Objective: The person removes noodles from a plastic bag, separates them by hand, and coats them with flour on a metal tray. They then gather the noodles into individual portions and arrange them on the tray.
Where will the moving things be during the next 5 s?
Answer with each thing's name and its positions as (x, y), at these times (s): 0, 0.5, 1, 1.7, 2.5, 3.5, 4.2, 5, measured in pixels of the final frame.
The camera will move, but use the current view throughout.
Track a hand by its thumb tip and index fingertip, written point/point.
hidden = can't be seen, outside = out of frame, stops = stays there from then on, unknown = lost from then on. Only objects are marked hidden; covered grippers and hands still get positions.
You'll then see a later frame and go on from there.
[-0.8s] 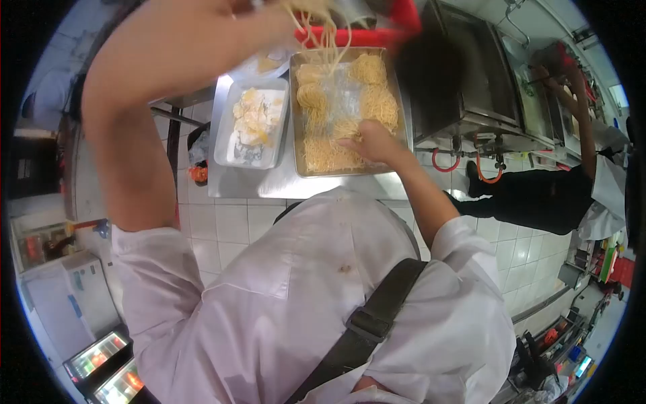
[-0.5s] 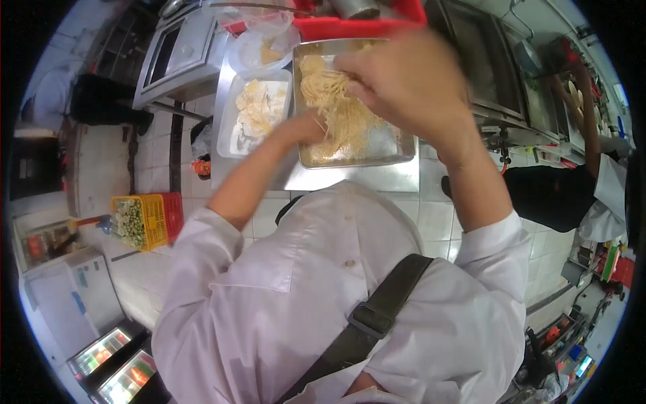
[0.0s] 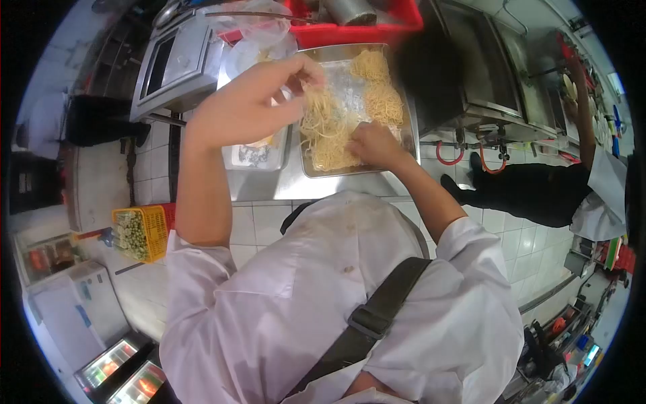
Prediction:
loose bunch of yellow noodles: (329, 136) (330, 137) (346, 136) (343, 130) (344, 84) (348, 129) (384, 138) (416, 95)
left hand: (308, 105)/(320, 81) (330, 102)/(335, 93) (331, 142)/(334, 126) (301, 137)/(303, 109) outside (314, 101)/(315, 94) (317, 111)/(333, 93) (287, 147)/(270, 124)
right hand: (355, 144)/(357, 140) (350, 148)/(352, 141) (359, 114)/(350, 91) (388, 108)/(391, 100) (394, 68)/(384, 58) (351, 131)/(359, 90) (397, 134)/(396, 116) (430, 119)/(438, 99)

